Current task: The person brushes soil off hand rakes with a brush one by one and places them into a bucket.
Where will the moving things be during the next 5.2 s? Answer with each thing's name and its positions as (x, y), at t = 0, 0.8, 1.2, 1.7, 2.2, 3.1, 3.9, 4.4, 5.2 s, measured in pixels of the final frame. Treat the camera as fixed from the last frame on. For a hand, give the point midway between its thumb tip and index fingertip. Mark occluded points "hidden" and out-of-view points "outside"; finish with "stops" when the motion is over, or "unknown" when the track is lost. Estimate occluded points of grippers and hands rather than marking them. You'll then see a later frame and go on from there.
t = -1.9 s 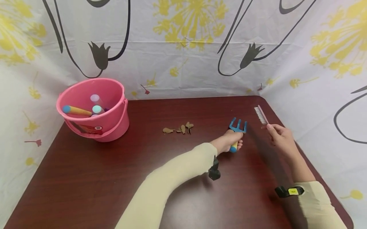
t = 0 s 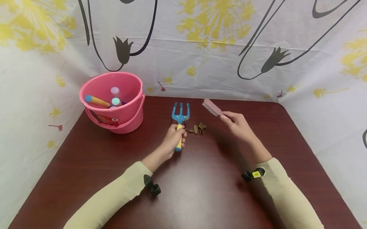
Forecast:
blue hand rake with yellow handle: (179, 126) (177, 129) (180, 131) (180, 131) (178, 131) (177, 125) (171, 115) (173, 121) (174, 123)
pink brush with white bristles: (217, 111) (196, 120) (199, 120) (201, 117) (209, 113) (214, 117) (218, 113) (205, 104) (182, 114)
left hand: (187, 128) (185, 132) (187, 134) (188, 134) (186, 134) (183, 129) (173, 121) (174, 127) (173, 131)
right hand: (223, 116) (203, 121) (206, 124) (207, 119) (214, 114) (220, 120) (223, 117) (209, 108) (189, 117)

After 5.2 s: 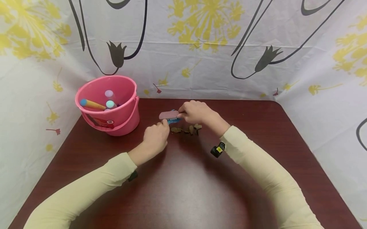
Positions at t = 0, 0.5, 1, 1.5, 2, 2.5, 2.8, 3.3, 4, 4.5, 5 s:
blue hand rake with yellow handle: (168, 124) (168, 124) (164, 125) (161, 125) (155, 122) (142, 109) (126, 104) (107, 89) (93, 84) (100, 91) (105, 95)
pink brush with white bristles: (176, 114) (184, 110) (193, 108) (199, 110) (203, 115) (204, 117) (206, 116) (207, 116) (213, 114) (214, 116) (216, 117)
left hand: (167, 132) (167, 133) (164, 135) (161, 133) (155, 132) (141, 120) (125, 115) (107, 100) (90, 95) (98, 95) (105, 96)
right hand: (182, 117) (188, 111) (198, 110) (205, 112) (209, 117) (211, 119) (212, 119) (213, 120) (219, 119) (220, 120) (223, 123)

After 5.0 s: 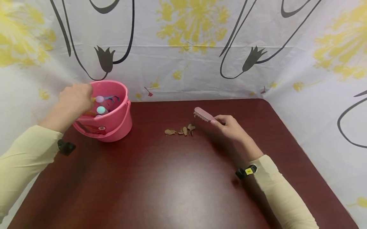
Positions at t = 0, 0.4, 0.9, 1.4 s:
blue hand rake with yellow handle: (95, 101) (97, 105) (97, 108) (96, 109)
pink brush with white bristles: (208, 117) (211, 119) (216, 121) (219, 123)
left hand: (95, 101) (99, 106) (91, 112) (93, 111)
right hand: (215, 122) (217, 123) (222, 126) (224, 128)

